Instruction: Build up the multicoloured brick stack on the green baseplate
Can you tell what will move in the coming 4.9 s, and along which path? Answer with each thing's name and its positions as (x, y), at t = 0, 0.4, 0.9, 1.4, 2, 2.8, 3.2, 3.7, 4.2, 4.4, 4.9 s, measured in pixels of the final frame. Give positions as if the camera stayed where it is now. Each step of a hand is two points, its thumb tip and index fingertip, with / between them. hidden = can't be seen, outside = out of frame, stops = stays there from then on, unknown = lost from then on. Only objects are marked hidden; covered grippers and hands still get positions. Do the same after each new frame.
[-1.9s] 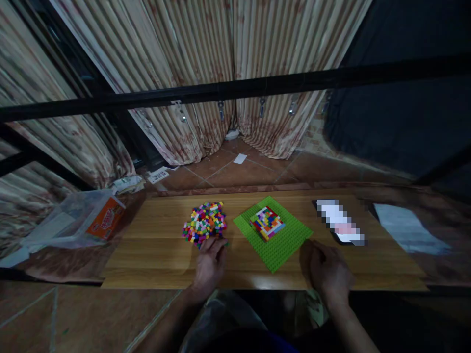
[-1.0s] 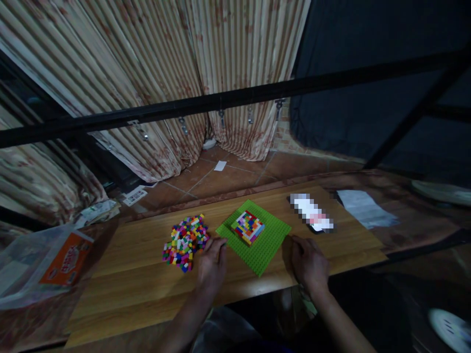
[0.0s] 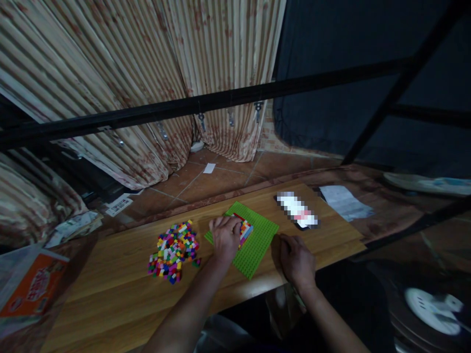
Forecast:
left hand: (239, 224)/(243, 224) (240, 223)/(245, 225) (238, 223)/(237, 216) (239, 222)/(235, 213) (237, 227)/(230, 214) (233, 234)/(230, 221) (242, 245)/(224, 219) (242, 248)/(227, 219) (242, 247)/(227, 220) (243, 248)/(224, 219) (242, 248)/(222, 219)

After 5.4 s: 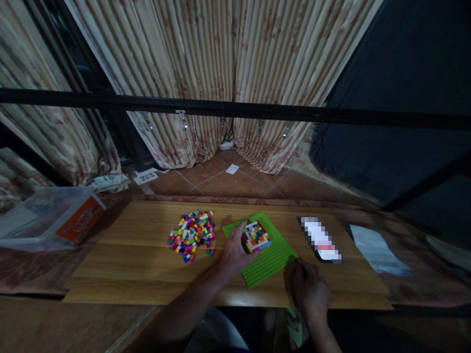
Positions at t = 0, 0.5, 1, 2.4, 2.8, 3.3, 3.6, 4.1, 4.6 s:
left hand: (258, 253)/(248, 222) (263, 258)/(250, 218) (266, 247)/(260, 218) (205, 257)/(213, 255) (210, 256)/(213, 256) (210, 249)/(217, 245) (233, 241)/(240, 243) (262, 238)/(269, 234) (269, 237)/(277, 235)

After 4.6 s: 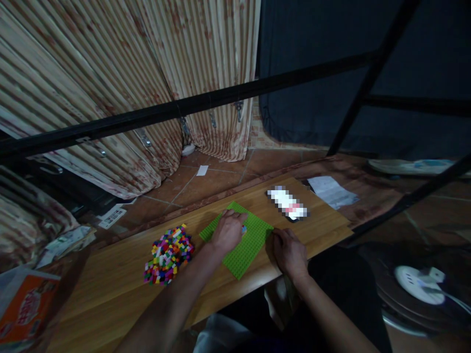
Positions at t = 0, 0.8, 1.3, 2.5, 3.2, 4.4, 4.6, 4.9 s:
left hand: (240, 226)/(248, 221) (240, 223)/(248, 224) (240, 222)/(248, 223) (244, 224)/(248, 223) (244, 224)/(248, 223) (190, 283)/(197, 277) (187, 278)/(193, 273) (195, 272)/(202, 267)

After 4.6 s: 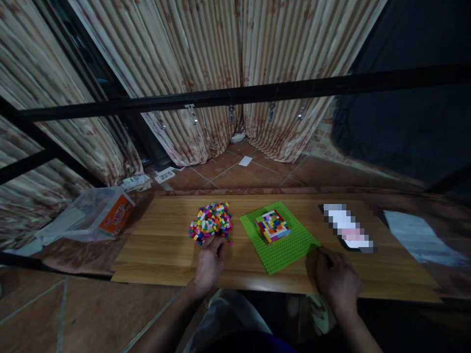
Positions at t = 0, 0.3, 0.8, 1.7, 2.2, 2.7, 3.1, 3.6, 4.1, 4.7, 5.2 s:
small pink brick: hidden (231, 240) (241, 240) (254, 236) (253, 232) (269, 217) (268, 215) (266, 215) (266, 214) hidden hidden
left hand: (223, 246)/(228, 245) (230, 245)/(237, 244) (239, 242)/(244, 242) (251, 236)/(249, 234) (254, 232)/(255, 231) (269, 220)/(274, 224) (267, 218)/(274, 215) (267, 219)/(270, 214) (269, 220)/(270, 215) (268, 222)/(267, 212) (218, 237)/(222, 233)

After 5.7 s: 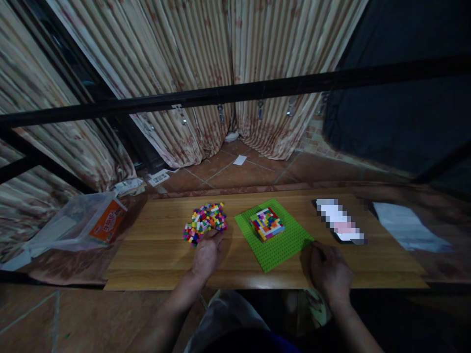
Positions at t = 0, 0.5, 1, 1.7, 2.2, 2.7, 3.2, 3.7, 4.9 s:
left hand: (220, 241)/(227, 240) (238, 230)/(242, 230) (264, 219)/(267, 218) (264, 219)/(264, 210) (264, 220)/(265, 212) (235, 231)/(238, 219) (215, 240)/(222, 237) (217, 239)/(223, 235) (229, 243)/(233, 246)

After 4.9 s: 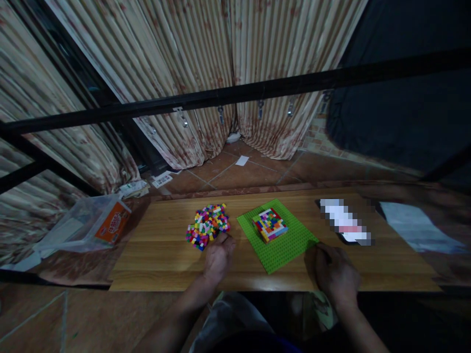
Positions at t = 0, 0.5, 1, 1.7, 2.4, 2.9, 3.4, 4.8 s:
left hand: (232, 244)/(236, 247) (231, 243)/(237, 242) (230, 244)/(238, 245) (219, 237)/(227, 232) (230, 244)/(229, 238) (228, 241)/(232, 240) (228, 241)/(234, 241) (224, 246)/(229, 238)

